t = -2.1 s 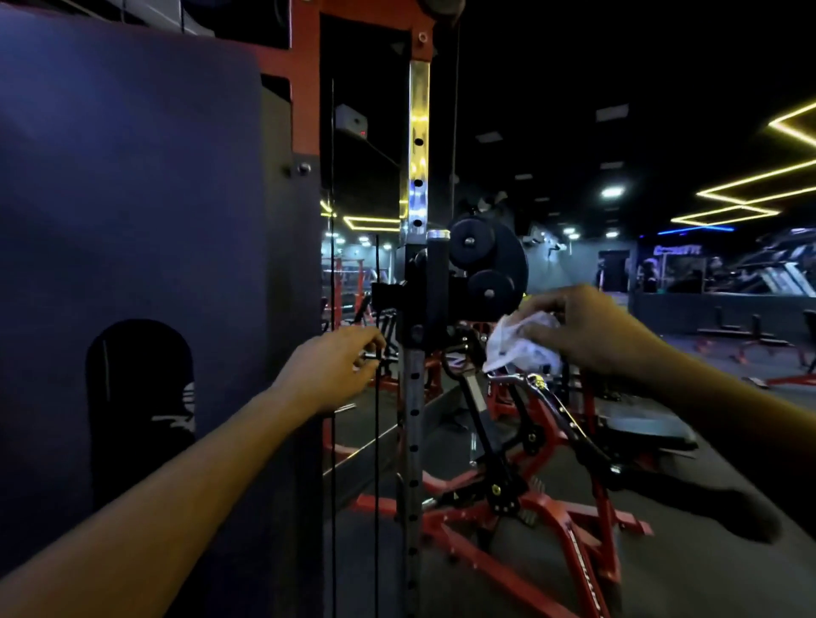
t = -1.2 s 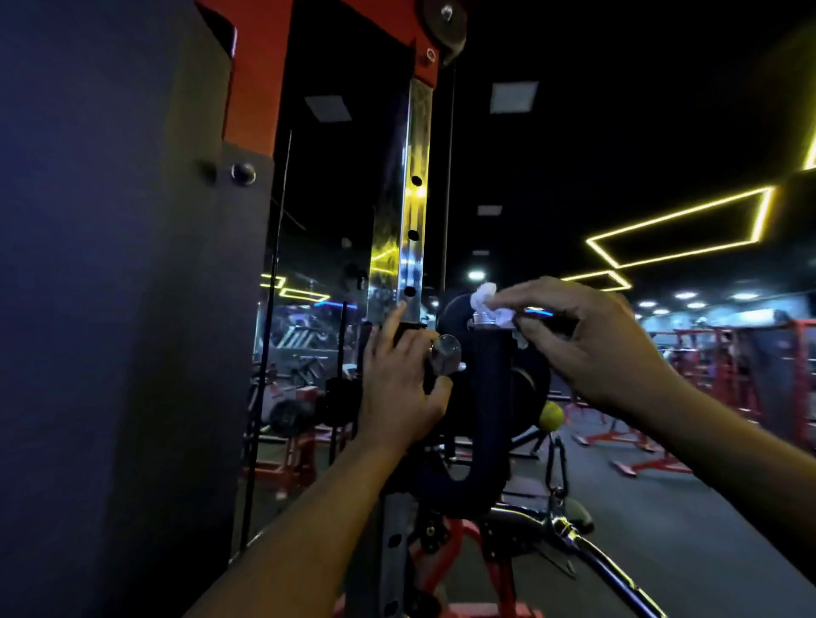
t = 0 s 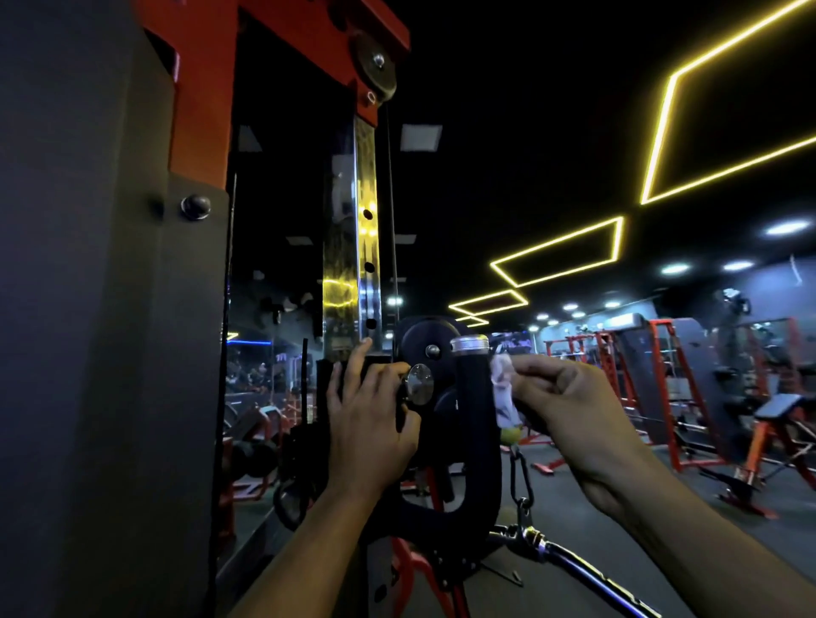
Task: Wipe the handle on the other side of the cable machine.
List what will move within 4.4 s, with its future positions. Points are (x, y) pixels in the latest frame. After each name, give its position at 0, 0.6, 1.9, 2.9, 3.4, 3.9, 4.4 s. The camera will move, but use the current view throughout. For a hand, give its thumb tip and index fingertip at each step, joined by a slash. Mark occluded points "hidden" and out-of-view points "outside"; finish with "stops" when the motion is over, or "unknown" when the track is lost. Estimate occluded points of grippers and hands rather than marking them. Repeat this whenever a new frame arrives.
white cleaning wipe: (504, 389) (499, 373) (504, 511) (408, 534) (462, 559) (494, 366) (464, 431)
left hand: (409, 406)/(405, 373) (398, 412)/(403, 367) (372, 408)/(390, 359) (400, 561)/(340, 504) (399, 562)/(329, 509) (397, 567)/(328, 511) (395, 571)/(325, 514)
right hand: (502, 377)/(484, 372) (489, 355)/(470, 370) (503, 485)/(483, 469) (430, 538)/(424, 517) (477, 524)/(467, 516) (518, 429)/(491, 402) (497, 465)/(465, 455)

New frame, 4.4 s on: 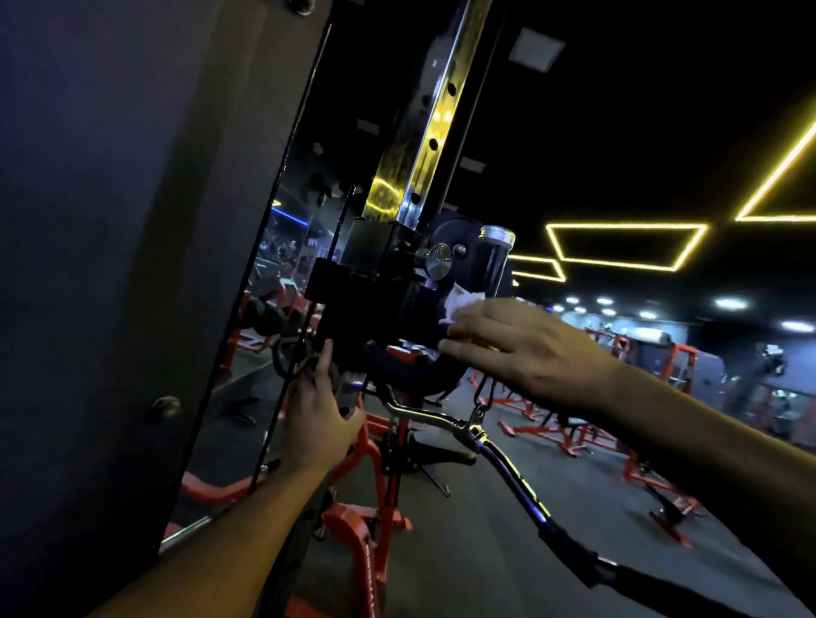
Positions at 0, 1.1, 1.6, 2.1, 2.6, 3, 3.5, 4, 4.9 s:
white cleaning wipe: (462, 303) (441, 328) (460, 292) (480, 252) (397, 362) (402, 387) (364, 364) (362, 365) (446, 335)
right hand: (477, 337)/(454, 323) (448, 362)/(442, 360) (466, 326)/(453, 321) (509, 294)/(482, 276) (407, 402)/(399, 408) (417, 379)/(401, 378) (371, 358)/(374, 355) (371, 354)/(367, 353) (475, 360)/(455, 351)

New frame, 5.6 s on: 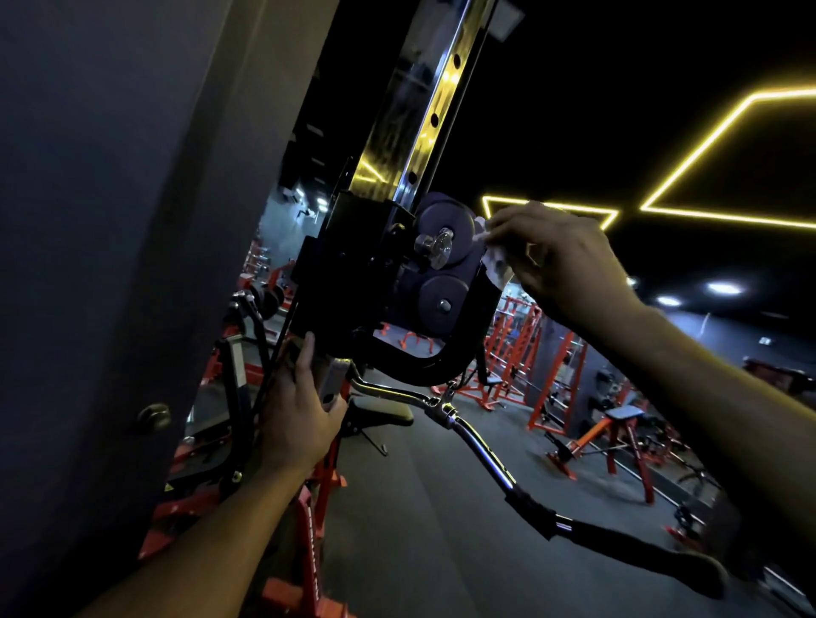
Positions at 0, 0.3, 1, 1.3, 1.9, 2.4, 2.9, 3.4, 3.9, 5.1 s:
white cleaning wipe: (492, 254) (522, 235) (468, 293) (430, 353) (391, 389) (495, 358) (484, 306) (474, 260) (547, 278) outside
left hand: (344, 402)/(305, 334) (344, 402)/(303, 333) (344, 399)/(303, 332) (344, 398)/(301, 332) (344, 394)/(301, 331) (335, 425)/(308, 339) (373, 305)/(385, 230) (336, 320)/(382, 266) (375, 313)/(383, 277) outside/(662, 542)
right hand: (506, 244)/(491, 234) (527, 243)/(512, 233) (483, 284)/(463, 277) (456, 351)/(433, 346) (393, 389)/(391, 373) (507, 353)/(504, 333) (479, 327)/(465, 311) (501, 302)/(482, 289) (549, 265)/(542, 268) outside

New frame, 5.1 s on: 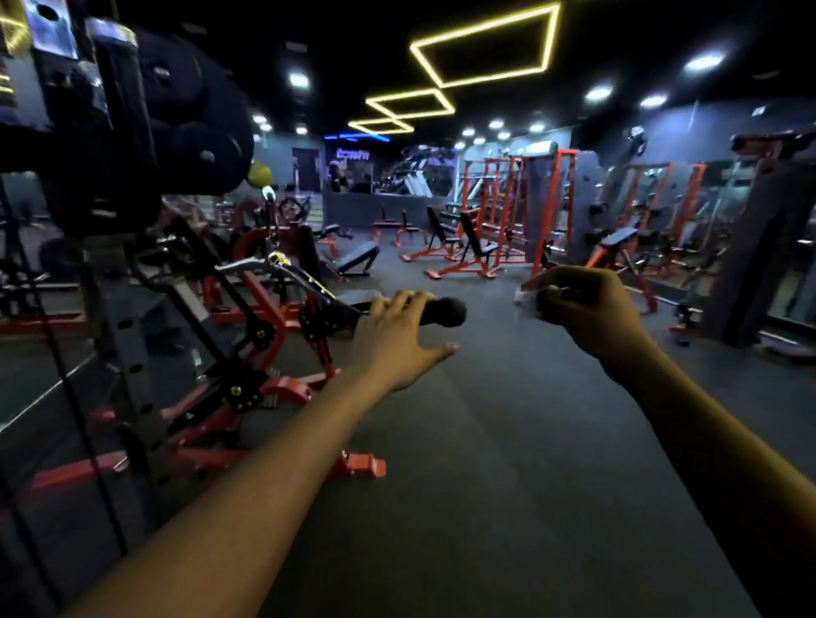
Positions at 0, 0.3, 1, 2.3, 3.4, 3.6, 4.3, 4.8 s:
white cleaning wipe: (528, 301) (478, 321) (337, 351) (252, 401) (283, 380) (276, 398) (263, 400) (270, 364)
chrome pulldown bar with black grips: (278, 261) (287, 266) (272, 261) (206, 280) (221, 274) (221, 276) (216, 279) (212, 275)
left hand: (457, 346)/(432, 299) (442, 368)/(407, 359) (328, 422)/(304, 397) (309, 479)/(274, 453) (330, 460)/(292, 443) (336, 455)/(293, 442) (326, 461)/(281, 446) (331, 453)/(287, 439)
right hand: (534, 300)/(526, 294) (480, 324)/(472, 315) (348, 347)/(338, 341) (250, 407)/(248, 410) (291, 376)/(280, 367) (282, 390)/(264, 383) (274, 404)/(260, 401) (269, 372)/(270, 383)

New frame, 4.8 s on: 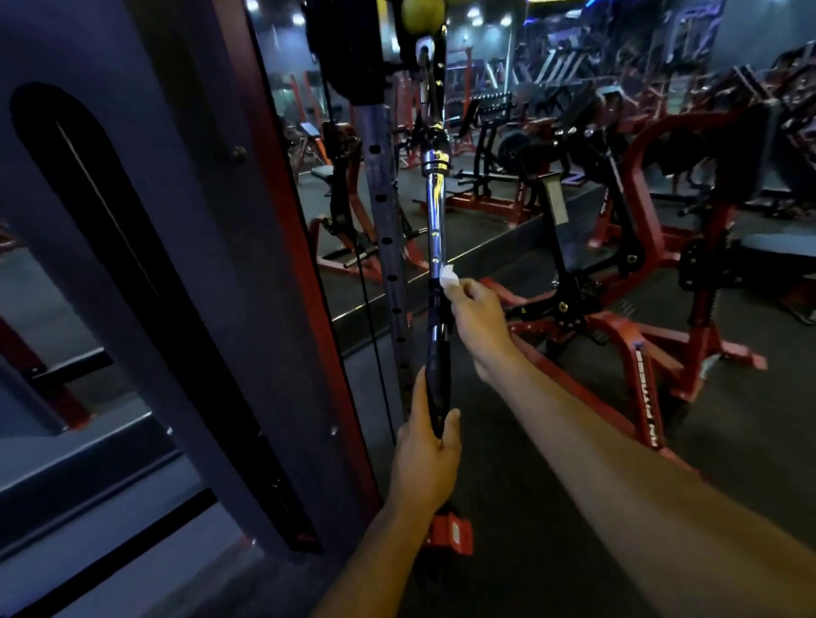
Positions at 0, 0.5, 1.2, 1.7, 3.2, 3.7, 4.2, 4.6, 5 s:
white cleaning wipe: (449, 276) (473, 281) (533, 276) (548, 298) (462, 426) (461, 351) (461, 405) (474, 401) (548, 441)
chrome pulldown bar with black grips: (436, 157) (446, 158) (512, 149) (516, 151) (451, 171) stops
left hand: (458, 412)/(423, 365) (481, 412)/(442, 359) (516, 220)/(507, 206) (547, 197)/(531, 195) (478, 235)/(475, 235) (476, 238)/(465, 230) (476, 240)/(470, 240) (485, 241)/(477, 237) (484, 245)/(473, 236)
right hand: (445, 286)/(439, 298) (444, 278)/(438, 298) (492, 285)/(496, 300) (531, 299)/(529, 334) (467, 450)/(462, 423) (472, 351)/(465, 342) (470, 414)/(461, 397) (481, 421)/(475, 398) (544, 460)/(538, 434)

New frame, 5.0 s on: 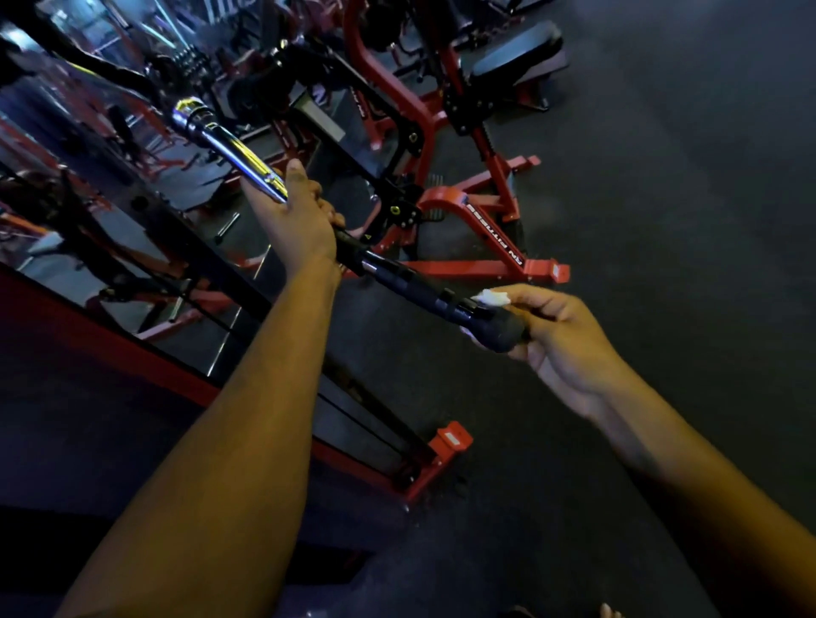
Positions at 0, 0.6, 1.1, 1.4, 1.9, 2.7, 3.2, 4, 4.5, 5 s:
white cleaning wipe: (490, 299) (534, 320) (533, 315) (470, 336) (393, 302) (382, 314) (355, 292) (367, 356) (414, 451) (437, 491)
chrome pulldown bar with black grips: (190, 115) (186, 117) (187, 118) (187, 119) (185, 124) (186, 125) (178, 129) (165, 141) (148, 150) (135, 152)
left hand: (298, 175)/(279, 176) (293, 168)/(271, 172) (289, 169)/(263, 177) (289, 173)/(266, 178) (280, 168)/(267, 185) (284, 184)/(261, 186) (273, 185)/(248, 183) (255, 195)/(243, 206) (235, 208)/(225, 207) (228, 213)/(217, 206)
right hand: (497, 318)/(480, 301) (530, 334)/(521, 325) (539, 321)/(517, 302) (487, 337)/(462, 318) (432, 328)/(389, 315) (402, 324)/(396, 316) (372, 288)/(351, 297) (380, 355)/(373, 337) (434, 445)/(422, 430) (448, 516)/(430, 496)

